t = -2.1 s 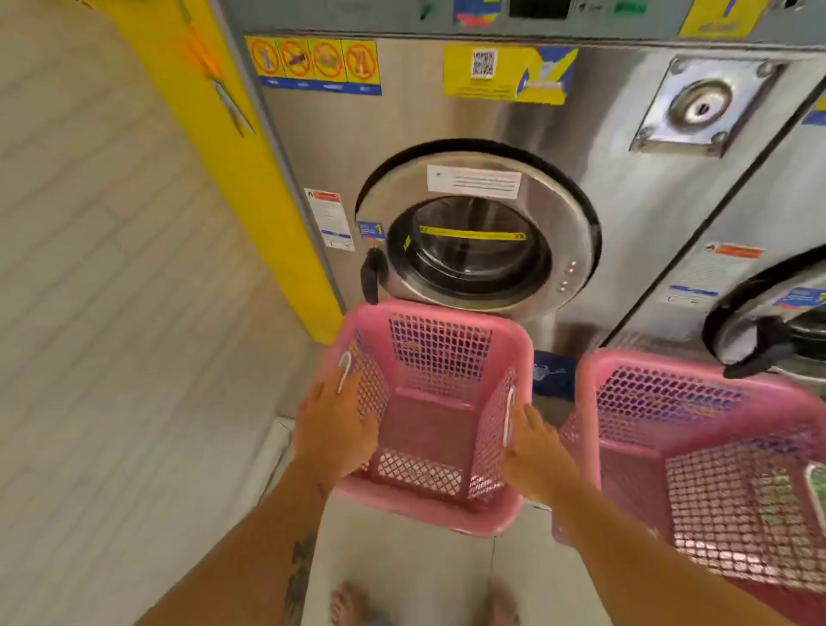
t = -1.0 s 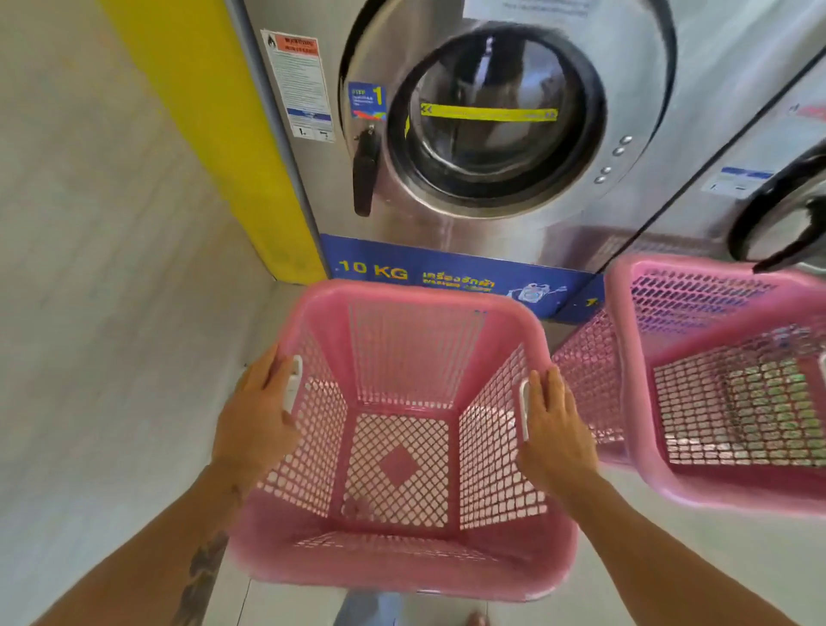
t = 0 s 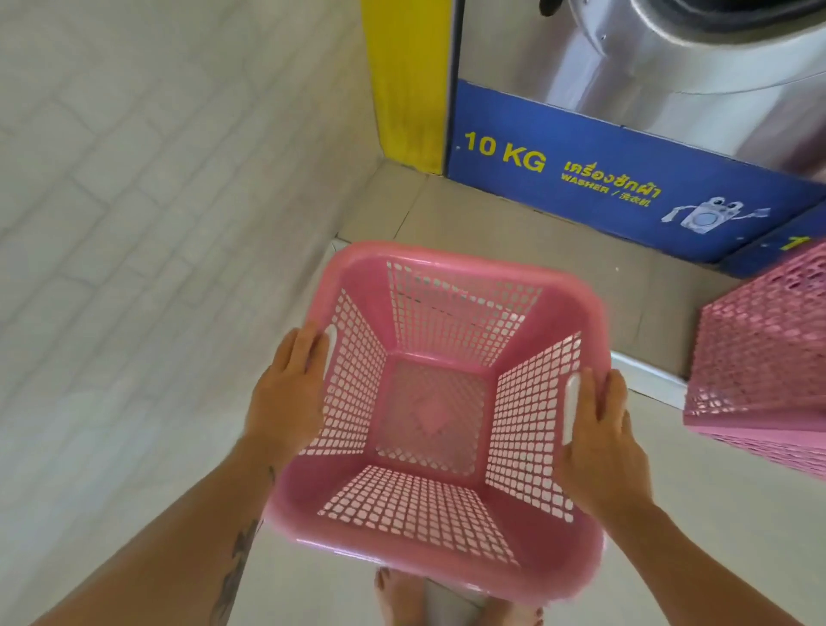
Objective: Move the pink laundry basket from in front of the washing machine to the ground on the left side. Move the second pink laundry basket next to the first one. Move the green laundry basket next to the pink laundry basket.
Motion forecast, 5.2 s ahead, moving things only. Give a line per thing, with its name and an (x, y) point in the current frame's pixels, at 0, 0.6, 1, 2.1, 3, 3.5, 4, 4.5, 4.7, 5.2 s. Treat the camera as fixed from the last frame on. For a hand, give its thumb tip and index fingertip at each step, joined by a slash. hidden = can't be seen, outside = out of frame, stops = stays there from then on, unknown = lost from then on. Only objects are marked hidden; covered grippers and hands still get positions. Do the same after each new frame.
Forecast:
pink plastic laundry basket: (441, 416) (423, 393) stops
pink plastic laundry basket: (764, 361) (764, 361) (764, 361) outside (790, 562) (738, 516) (763, 562) (726, 539) stops
left hand: (318, 402)/(321, 338) (452, 360)/(470, 332) outside outside (731, 562)/(777, 473) (658, 530)/(711, 452) (775, 611)/(764, 535) outside outside outside
right hand: (557, 448)/(583, 382) (711, 466)/(725, 404) outside outside outside outside outside outside unknown

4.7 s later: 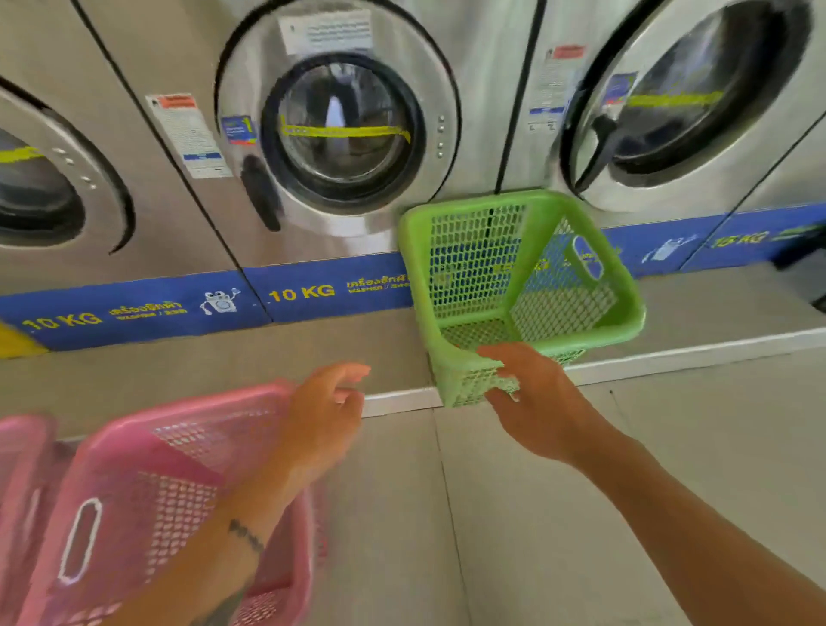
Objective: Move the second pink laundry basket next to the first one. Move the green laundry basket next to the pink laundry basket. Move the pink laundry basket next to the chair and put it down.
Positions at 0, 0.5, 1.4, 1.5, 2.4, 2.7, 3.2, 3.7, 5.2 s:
green plastic laundry basket: (514, 290) (514, 290) (510, 332) (504, 353) (500, 455) (502, 454) (506, 478) (479, 445) (479, 445)
left hand: (351, 395)/(368, 371) (477, 322)/(474, 291) (429, 318)/(425, 280) (426, 355)/(424, 313) (408, 481)/(399, 440) (417, 502)/(404, 448) (420, 538)/(409, 490) (417, 590)/(428, 551) outside
right hand: (491, 396)/(477, 352) (653, 339)/(641, 302) (625, 332)/(617, 275) (638, 358)/(626, 301) (616, 460)/(598, 410) (609, 480)/(599, 413) (615, 515)/(606, 463) (599, 590)/(580, 525) outside

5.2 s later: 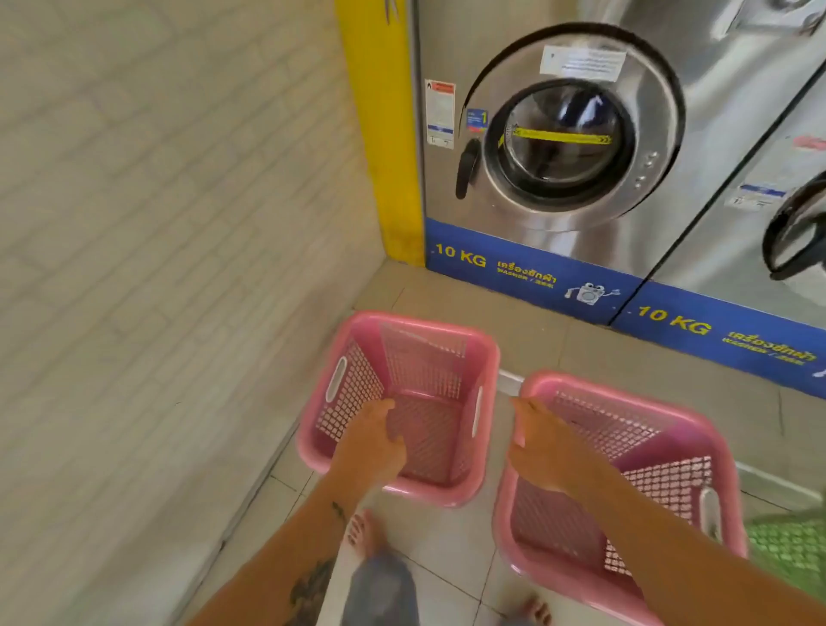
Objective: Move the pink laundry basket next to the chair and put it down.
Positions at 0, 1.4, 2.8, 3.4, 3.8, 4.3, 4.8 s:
pink plastic laundry basket: (405, 407) (362, 454) outside hidden hidden hidden hidden
left hand: (394, 439)/(394, 399) (245, 436)/(244, 382) unknown
right hand: (509, 443)/(502, 395) (451, 406)/(444, 349) unknown

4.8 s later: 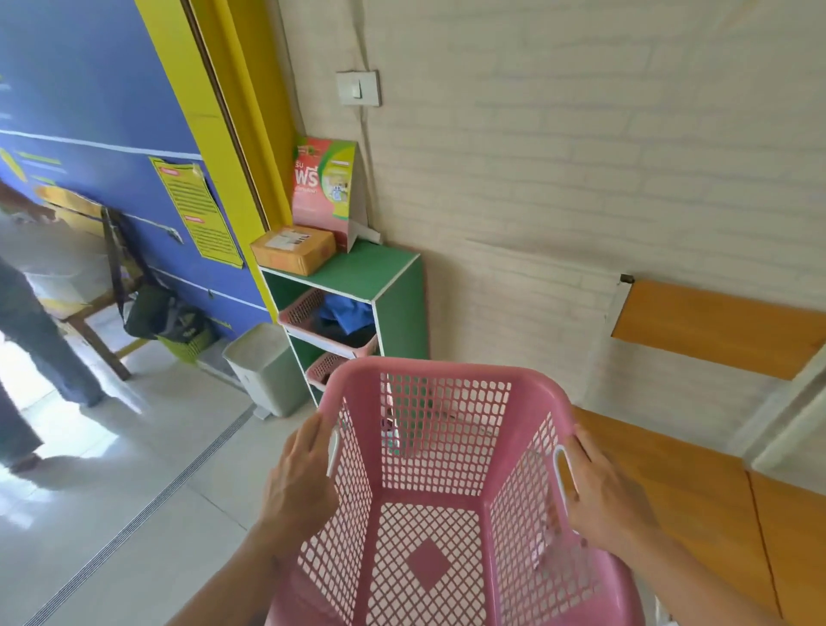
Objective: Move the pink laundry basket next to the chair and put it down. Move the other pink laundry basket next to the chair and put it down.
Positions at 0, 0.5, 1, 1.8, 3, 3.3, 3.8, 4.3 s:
pink plastic laundry basket: (445, 510) (456, 488) (457, 487) (467, 478) stops
left hand: (318, 483)/(333, 414) (367, 405)/(390, 375) (388, 420)/(405, 395) (417, 418)/(428, 407) unknown
right hand: (572, 484)/(565, 430) (521, 485)/(536, 442) (514, 490)/(529, 449) (527, 462)/(541, 444) unknown

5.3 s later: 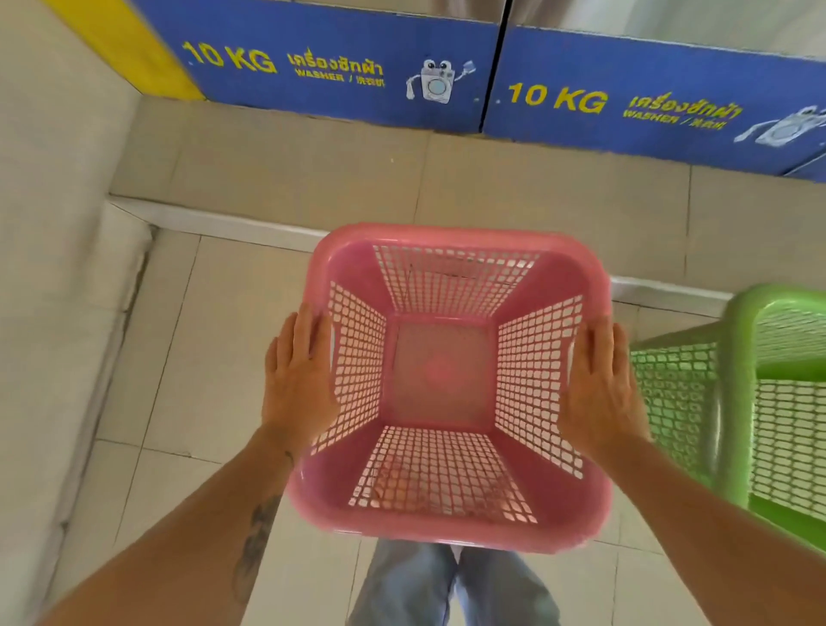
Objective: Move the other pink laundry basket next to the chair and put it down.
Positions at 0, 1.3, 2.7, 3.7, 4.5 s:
pink plastic laundry basket: (449, 385) hidden hidden hidden outside

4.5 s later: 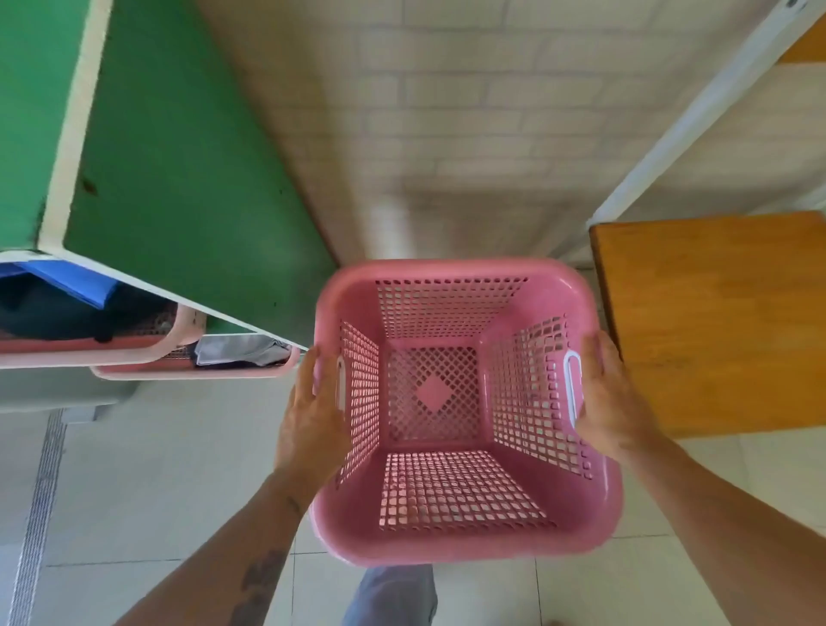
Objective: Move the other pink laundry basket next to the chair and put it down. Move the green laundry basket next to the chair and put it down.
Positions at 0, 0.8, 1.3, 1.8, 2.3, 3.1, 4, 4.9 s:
pink plastic laundry basket: (462, 407) outside stops
left hand: (329, 420)/(333, 357) outside unknown
right hand: (576, 420)/(582, 330) outside unknown

